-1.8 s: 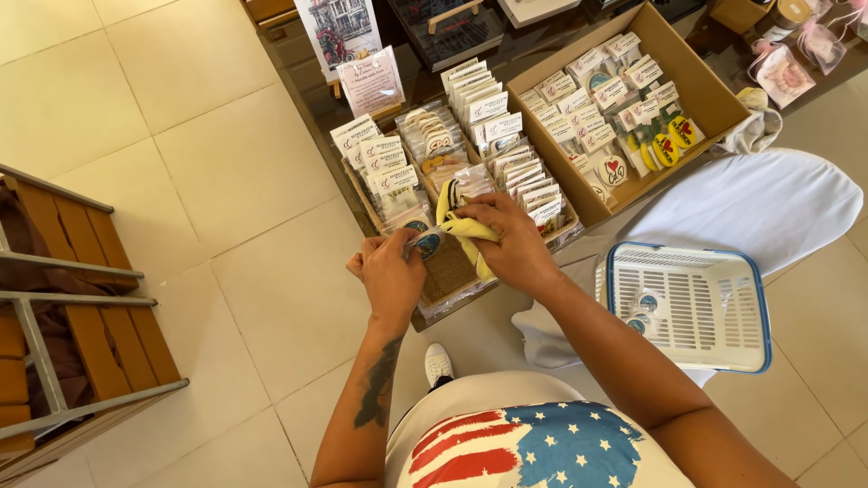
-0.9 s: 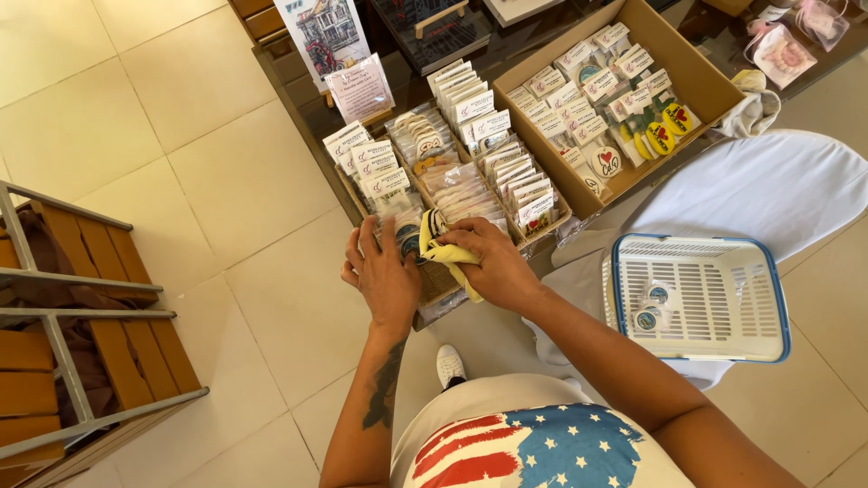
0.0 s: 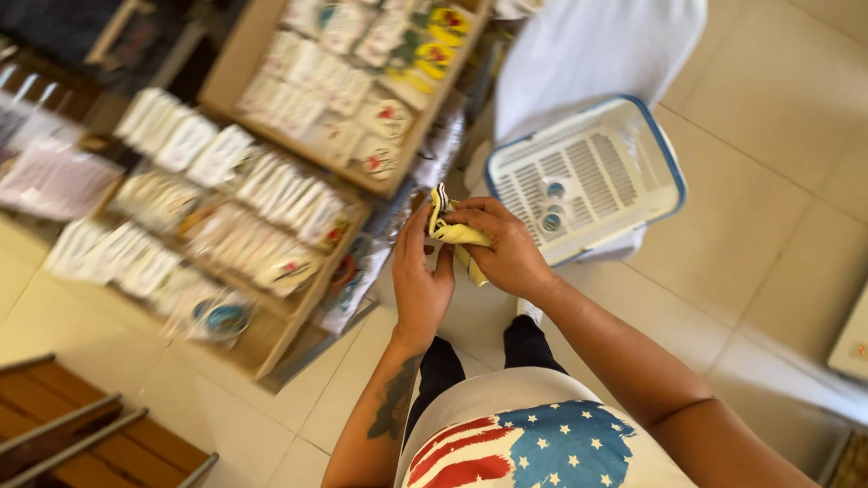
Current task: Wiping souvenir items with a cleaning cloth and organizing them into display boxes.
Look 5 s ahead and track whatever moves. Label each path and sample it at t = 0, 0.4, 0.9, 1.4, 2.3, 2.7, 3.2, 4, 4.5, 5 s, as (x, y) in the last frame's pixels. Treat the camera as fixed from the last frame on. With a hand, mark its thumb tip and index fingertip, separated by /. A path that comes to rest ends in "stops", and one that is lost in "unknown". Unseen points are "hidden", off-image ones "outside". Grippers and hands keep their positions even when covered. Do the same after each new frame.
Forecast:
yellow cleaning cloth: (454, 233) (558, 198) (579, 194) (577, 193) (524, 188) (482, 222) (294, 303) (247, 305) (251, 327) (334, 288)
round blue souvenir in clear wrapper: (552, 221) (552, 221) (552, 221) (552, 171) (490, 211) (410, 262) (202, 416) (236, 379) (246, 368) (253, 367)
left hand: (451, 246)/(428, 205) (542, 217)/(530, 201) (540, 207)/(522, 200) (540, 210)/(530, 210) (515, 204)/(506, 194) (430, 251)/(404, 235) (295, 341)/(257, 331) (274, 357)/(264, 356) (280, 357)/(244, 348) (350, 328)/(317, 315)
right hand: (460, 241)/(448, 219) (558, 205)/(554, 186) (581, 198)/(578, 181) (579, 198)/(576, 182) (532, 199)/(520, 176) (485, 220)/(462, 211) (292, 341)/(284, 322) (270, 337)/(262, 332) (283, 352)/(253, 359) (357, 319)/(318, 327)

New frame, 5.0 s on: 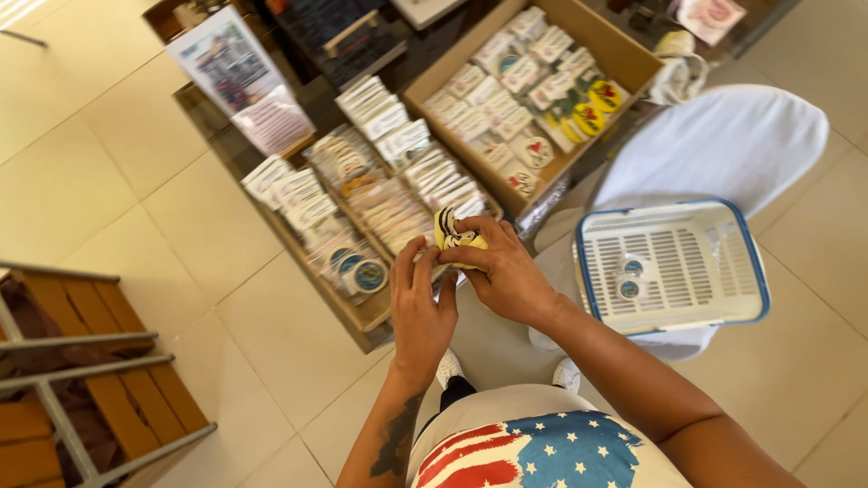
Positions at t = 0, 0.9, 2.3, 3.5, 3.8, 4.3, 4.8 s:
yellow cleaning cloth: (457, 233) (653, 249) (666, 245) (433, 270) (431, 276) (417, 278) (394, 270)
round blue souvenir in clear wrapper: (629, 289) (629, 289) (614, 260) (475, 271) (409, 276) (404, 280) (373, 278)
left hand: (455, 272)/(439, 250) (616, 267)/(606, 255) (618, 255)/(606, 244) (459, 286)/(442, 255) (422, 289)/(402, 261) (412, 293)/(393, 270) (371, 295)/(354, 271)
right hand: (464, 265)/(437, 259) (652, 259)/(642, 243) (660, 250)/(672, 230) (452, 286)/(428, 262) (449, 285)/(426, 263) (434, 287)/(405, 269) (410, 275)/(381, 264)

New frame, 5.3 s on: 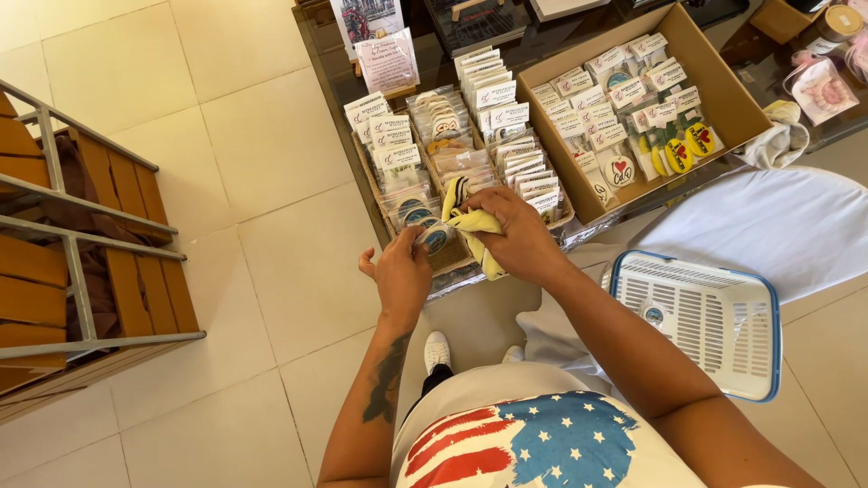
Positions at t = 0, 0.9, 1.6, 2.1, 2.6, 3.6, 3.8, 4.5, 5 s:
yellow cleaning cloth: (471, 222) (466, 238) (579, 236) (685, 279) (666, 303) (654, 299) (662, 301) (688, 240) (604, 205)
round blue souvenir in clear wrapper: (650, 333) (650, 333) (650, 333) (650, 333) (650, 333) (675, 273) (695, 260) (727, 207) (609, 216)
left hand: (422, 247)/(425, 232) (438, 256)/(430, 224) (560, 239)/(585, 199) (671, 283)/(682, 260) (630, 304)/(621, 290) (635, 283)/(631, 285) (645, 273)/(641, 274) (651, 229)/(643, 227) (535, 213)/(545, 213)
right hand: (476, 231)/(465, 209) (474, 250)/(463, 230) (574, 245)/(579, 221) (681, 287)/(687, 271) (665, 306)/(668, 296) (655, 302)/(661, 293) (662, 302)/(669, 293) (679, 235)/(691, 225) (604, 222)/(602, 192)

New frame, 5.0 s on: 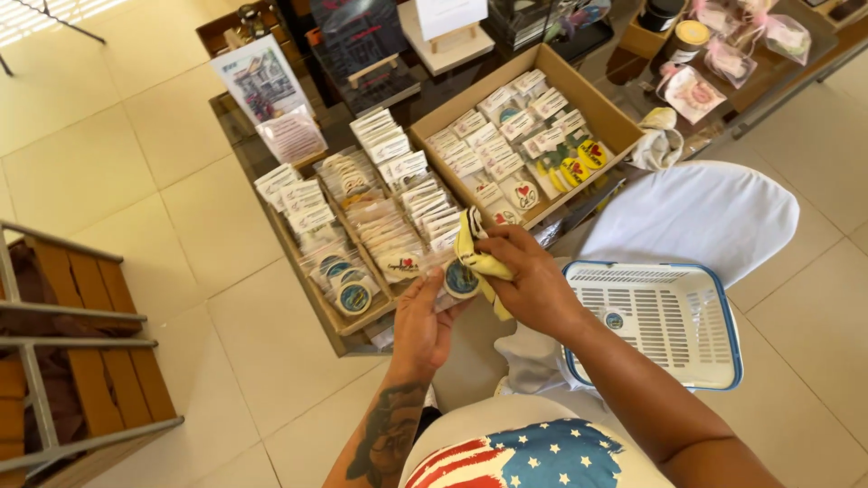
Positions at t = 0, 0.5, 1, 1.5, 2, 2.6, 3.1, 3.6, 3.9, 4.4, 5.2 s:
yellow cleaning cloth: (480, 258) (397, 273) (372, 280) (392, 260) (418, 268) (409, 283) (399, 292) (396, 297) (470, 300) (607, 329) (609, 304)
round blue souvenir in clear wrapper: (460, 278) (399, 297) (390, 304) (383, 286) (354, 275) (381, 290) (382, 297) (369, 287) stops
left hand: (436, 269)/(447, 267) (379, 275)/(394, 270) (367, 284)/(381, 278) (362, 294)/(362, 283) (342, 289)/(332, 275) (367, 299)/(367, 285) (372, 309)/(358, 287) (379, 301)/(367, 270) (456, 297)/(456, 268) (599, 319)/(603, 299) (580, 278)/(578, 268)
right hand: (484, 272)/(475, 247) (404, 288)/(387, 260) (383, 296)/(366, 269) (399, 268)/(382, 243) (410, 264)/(406, 241) (402, 280)/(395, 264) (391, 293)/(383, 276) (386, 297)/(381, 282) (454, 297)/(454, 286) (601, 318)/(603, 311) (609, 300)/(610, 296)

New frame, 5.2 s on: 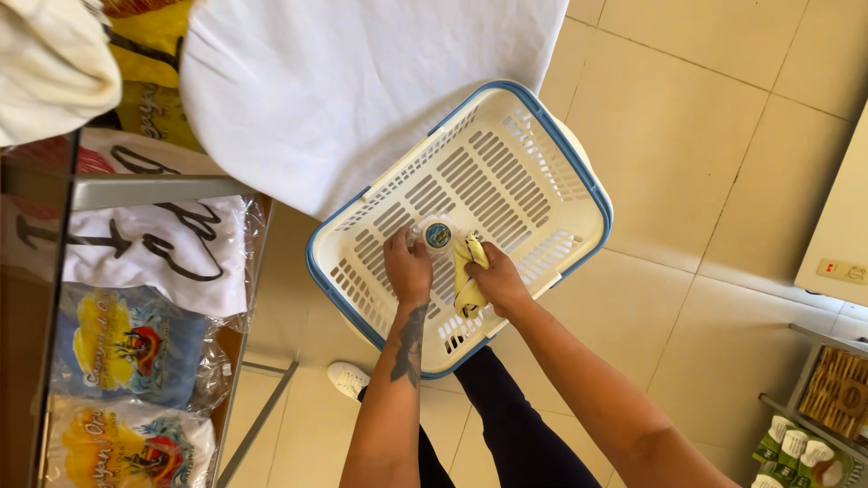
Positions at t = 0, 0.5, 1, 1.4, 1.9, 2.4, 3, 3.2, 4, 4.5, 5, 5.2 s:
yellow cleaning cloth: (469, 271) (466, 268) (467, 274) (443, 295) outside outside outside outside outside outside (459, 365) (481, 311)
round blue souvenir in clear wrapper: (438, 235) (430, 235) (418, 237) (430, 305) (355, 473) outside outside outside outside outside stops
left hand: (419, 241)/(409, 227) (419, 245)/(414, 245) (413, 244)/(397, 237) (427, 326)/(418, 311) outside outside outside outside outside outside (424, 393)/(418, 365) (434, 313)/(425, 294)
right hand: (466, 266)/(466, 253) (462, 264)/(463, 250) (464, 266)/(465, 249) (443, 308)/(439, 283) outside/(372, 472) outside outside outside outside outside (452, 367)/(456, 340) (477, 304)/(479, 286)

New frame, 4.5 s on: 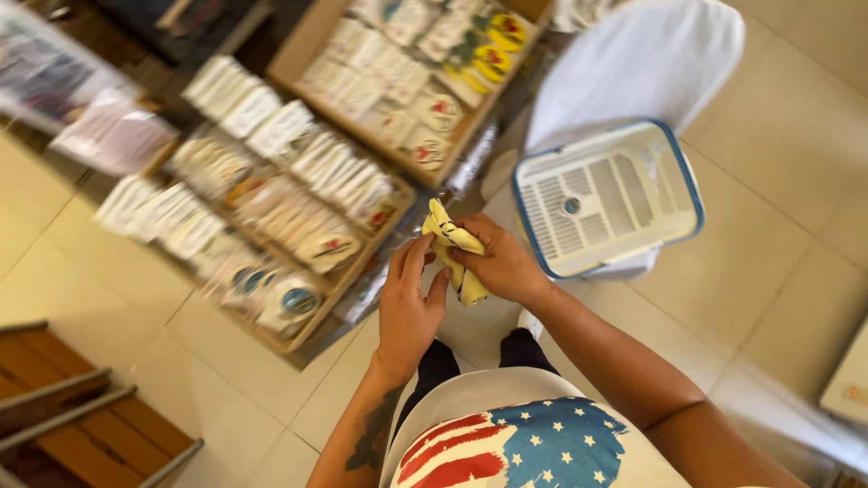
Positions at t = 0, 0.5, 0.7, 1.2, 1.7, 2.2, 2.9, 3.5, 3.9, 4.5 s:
yellow cleaning cloth: (454, 247) (567, 219) (579, 210) (570, 199) (570, 187) (579, 202) (384, 307) (338, 294) (326, 297) (317, 305)
round blue souvenir in clear wrapper: (571, 206) (571, 206) (571, 206) (542, 186) (550, 195) (539, 218) (333, 314) (306, 317) (310, 317) (305, 330)
left hand: (448, 270)/(433, 232) (548, 219)/(549, 201) (545, 206)/(542, 194) (548, 190)/(531, 174) (556, 200)/(554, 196) (535, 224)/(525, 222) (337, 326)/(314, 313) (304, 332)/(287, 322) (312, 329)/(298, 327) (308, 335)/(294, 333)
right hand: (450, 257)/(445, 233) (564, 217)/(568, 206) (578, 203)/(580, 196) (569, 195)/(571, 188) (567, 188)/(570, 178) (577, 206)/(579, 190) (360, 312)/(351, 294) (332, 308)/(328, 291) (330, 313)/(320, 296) (321, 320)/(311, 306)

